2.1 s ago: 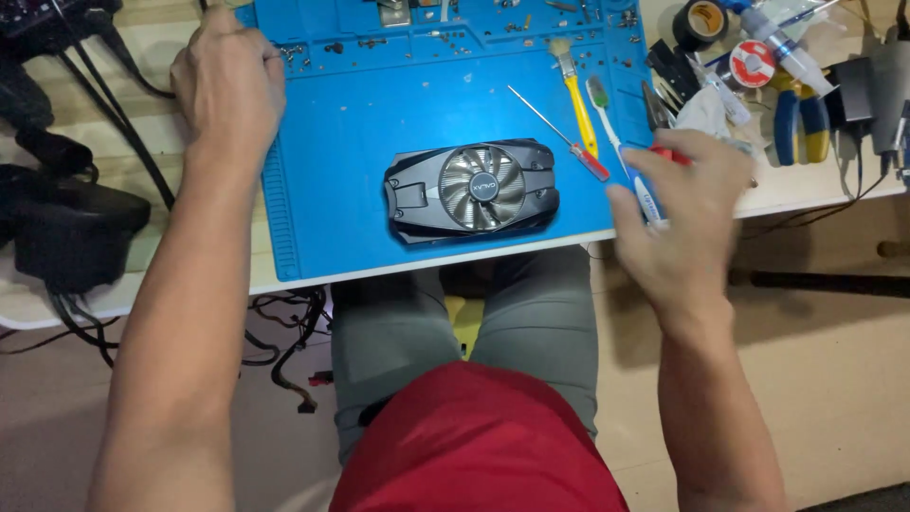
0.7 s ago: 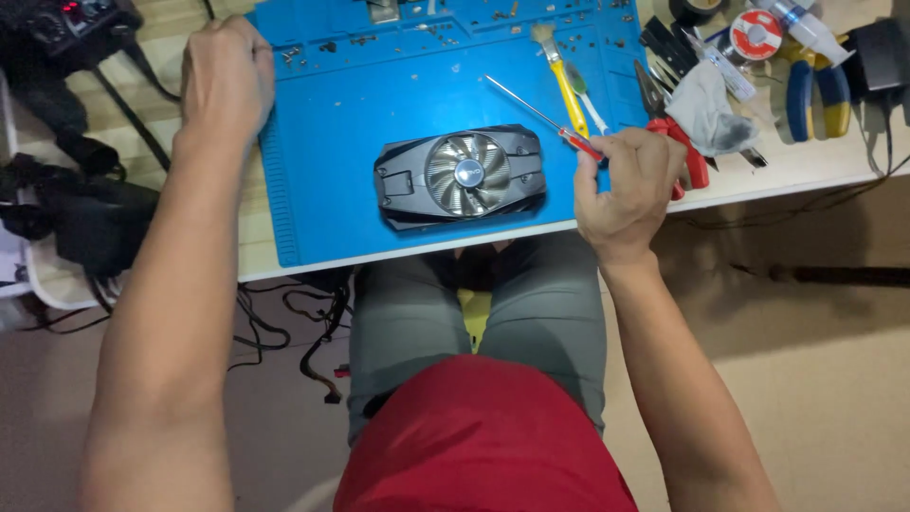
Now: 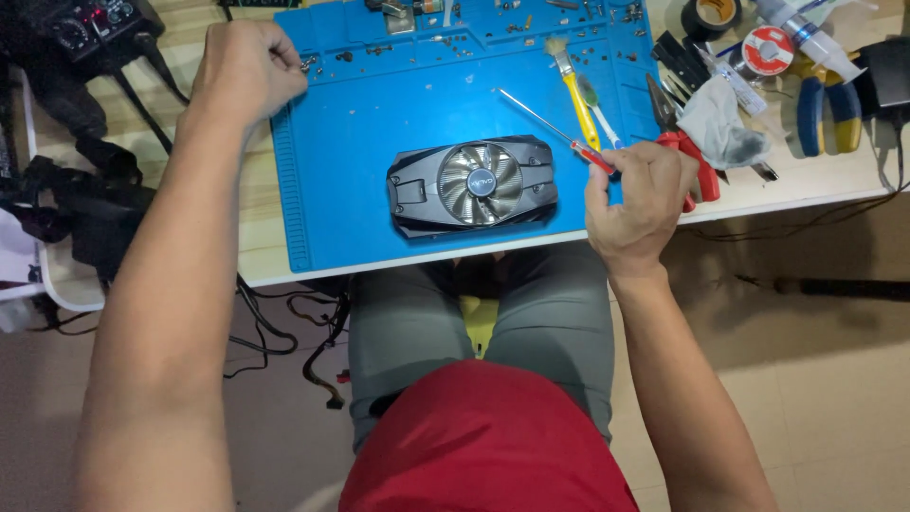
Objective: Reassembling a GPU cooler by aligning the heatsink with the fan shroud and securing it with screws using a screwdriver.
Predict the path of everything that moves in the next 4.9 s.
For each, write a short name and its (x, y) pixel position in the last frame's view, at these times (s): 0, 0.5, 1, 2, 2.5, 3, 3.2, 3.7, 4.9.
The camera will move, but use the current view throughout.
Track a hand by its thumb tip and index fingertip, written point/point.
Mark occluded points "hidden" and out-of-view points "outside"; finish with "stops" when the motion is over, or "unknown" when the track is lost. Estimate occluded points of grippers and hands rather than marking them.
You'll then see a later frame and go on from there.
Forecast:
red-handled screwdriver: (573, 144) (575, 144) (570, 143) (529, 79) (523, 72) (520, 73) (525, 75) (559, 69) (495, 116)
left hand: (293, 74)/(296, 74) (279, 32)/(288, 33) (373, 41)/(375, 27) (439, 47)/(443, 28) (438, 54)/(446, 36) (435, 52)/(442, 33) (439, 49)/(442, 31) (451, 59)/(452, 38) (460, 75)/(469, 62)
right hand: (602, 156)/(607, 154) (603, 157)/(608, 153) (600, 157)/(603, 150) (569, 94)/(584, 70) (562, 90)/(580, 69) (558, 90)/(575, 71) (564, 88)/(579, 72) (590, 71)/(623, 30) (516, 125)/(530, 75)

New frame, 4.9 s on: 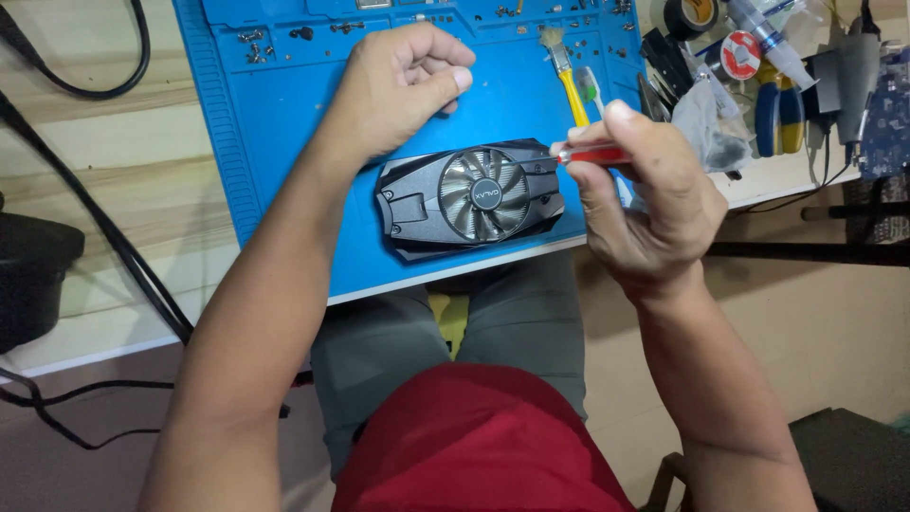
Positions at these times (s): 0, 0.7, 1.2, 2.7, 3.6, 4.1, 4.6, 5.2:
red-handled screwdriver: (560, 154) (541, 152) (541, 152) (541, 148) (535, 142) (531, 155) (517, 151) (539, 165)
left hand: (466, 78)/(473, 61) (472, 86)/(478, 70) (473, 87)/(478, 71) (479, 116)/(493, 101) (479, 202)/(500, 150) (473, 225)/(500, 152) stops
right hand: (577, 161)/(620, 114) (550, 153)/(574, 125) (553, 151)/(578, 119) (548, 143)/(558, 120) (541, 141)/(582, 142) (555, 142)/(616, 146) (530, 136)/(601, 129) (549, 166)/(599, 156)

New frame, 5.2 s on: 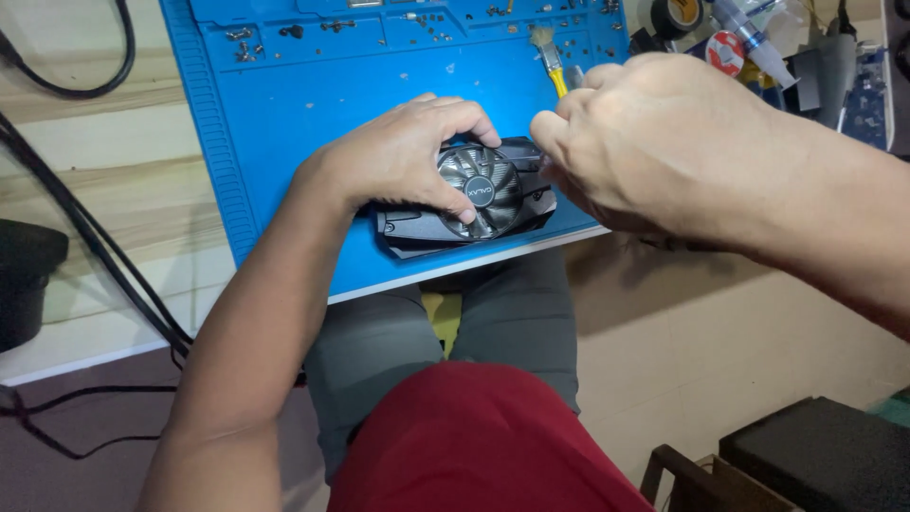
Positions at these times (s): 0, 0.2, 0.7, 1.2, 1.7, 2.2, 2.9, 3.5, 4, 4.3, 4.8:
red-handled screwdriver: (537, 161) (527, 146) (514, 145) (509, 146) (513, 142) (515, 140) (531, 141) (524, 139) (624, 228) (558, 324) (562, 314)
left hand: (471, 219)/(495, 149) (478, 214)/(496, 150) (481, 153)/(490, 159) (470, 150)/(490, 143) (471, 170)/(482, 146) (473, 212)/(479, 147) (475, 212)/(483, 149) (473, 211)/(482, 149) (340, 37)/(353, 43) (178, 20)/(201, 32) (219, 37)/(233, 48)
right hand: (548, 161)/(597, 151) (540, 136)/(597, 129) (534, 127)/(576, 118) (561, 114)/(564, 134) (534, 114)/(581, 129) (517, 140)/(562, 120) (548, 140)/(583, 130) (540, 137)/(579, 123) (650, 245)/(639, 228) (576, 328)/(568, 323) (576, 317)/(568, 310)

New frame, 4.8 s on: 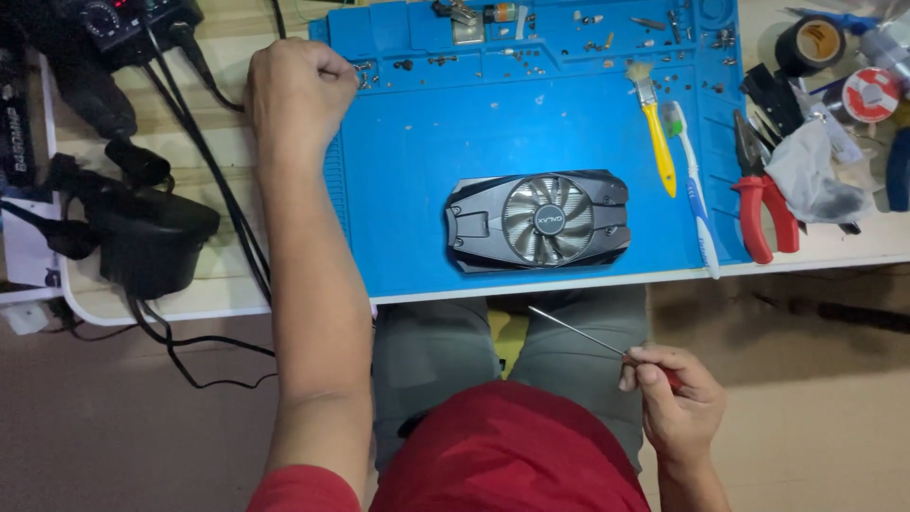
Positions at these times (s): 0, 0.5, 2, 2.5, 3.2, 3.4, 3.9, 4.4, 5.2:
red-handled screwdriver: (626, 356) (622, 361) (680, 255) (665, 222) (667, 215) (666, 204) (681, 162) (679, 153) (616, 202)
small metal screw: hidden hidden hidden (543, 150) (543, 152) (544, 151) (544, 150) (541, 155) (531, 192)
left hand: (345, 70)/(354, 79) (331, 68)/(347, 76) (540, 135)/(543, 110) (540, 143)/(544, 121) (541, 149)/(544, 126) (541, 151)/(542, 127) (540, 151)/(550, 123) (536, 157)/(558, 132) (533, 173)/(539, 175)
right hand: (641, 362)/(633, 353) (638, 371)/(631, 360) (702, 273)/(725, 252) (683, 244)/(707, 229) (687, 227)/(704, 210) (681, 214)/(699, 199) (705, 156)/(761, 127) (702, 145)/(770, 107) (628, 206)/(687, 161)

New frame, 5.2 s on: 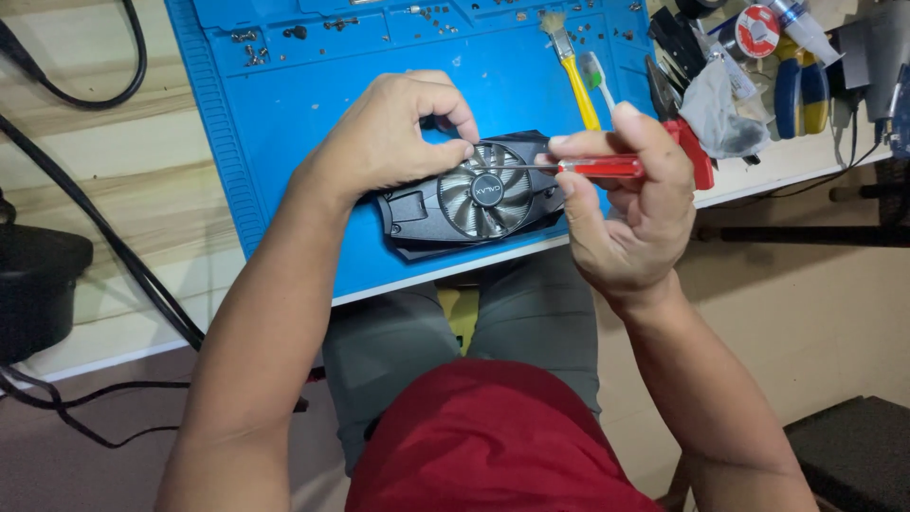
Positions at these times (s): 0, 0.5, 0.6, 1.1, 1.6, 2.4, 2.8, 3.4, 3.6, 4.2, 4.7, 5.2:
red-handled screwdriver: (557, 166) (541, 164) (538, 164) (527, 139) (489, 153) (489, 151) (491, 145) (492, 136) (491, 151) (487, 151) (481, 160) (503, 153)
left hand: (465, 145)/(471, 147) (466, 146)/(471, 150) (467, 147)/(471, 149) (461, 140)/(466, 146) (449, 167)/(449, 148) (444, 186)/(448, 156) stops
right hand: (569, 169)/(625, 115) (548, 167)/(591, 119) (545, 166)/(588, 119) (551, 141)/(547, 93) (509, 120)/(535, 123) (525, 105)/(560, 119) (547, 133)/(523, 141) (506, 121)/(516, 105) (516, 110)/(552, 116) (519, 134)/(524, 138) (496, 130)/(566, 119) (518, 136)/(577, 138)

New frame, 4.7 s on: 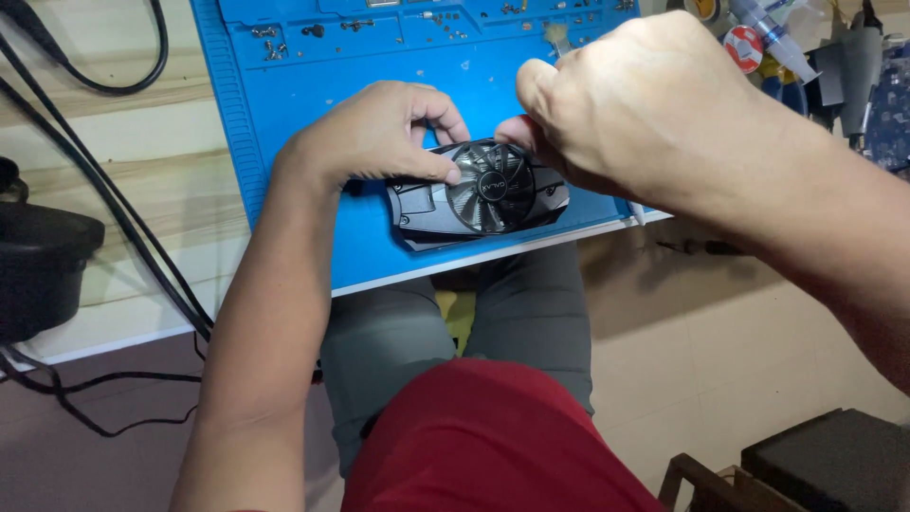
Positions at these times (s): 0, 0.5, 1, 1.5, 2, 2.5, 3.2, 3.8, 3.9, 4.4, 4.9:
red-handled screwdriver: (496, 148) (517, 142) (520, 142) (527, 140) (537, 138) (538, 168) (547, 152) (523, 126) (520, 120) hidden hidden
left hand: (456, 180)/(462, 151) (457, 180)/(463, 151) (469, 244)/(467, 146) (465, 193)/(473, 142) (501, 147)/(496, 143) (495, 168)/(477, 149) (488, 242)/(469, 167) (495, 236)/(468, 166) (497, 236)/(468, 165) (493, 249)/(468, 165) (491, 246)/(463, 165)
right hand: (512, 120)/(578, 110) (532, 126)/(588, 129) (535, 130)/(580, 121) (502, 115)/(510, 95) (539, 120)/(530, 101) (534, 134)/(540, 109) (538, 133)/(541, 115) (531, 102)/(492, 88) (524, 96)/(494, 84) (546, 121)/(556, 132) (516, 128)/(577, 116)

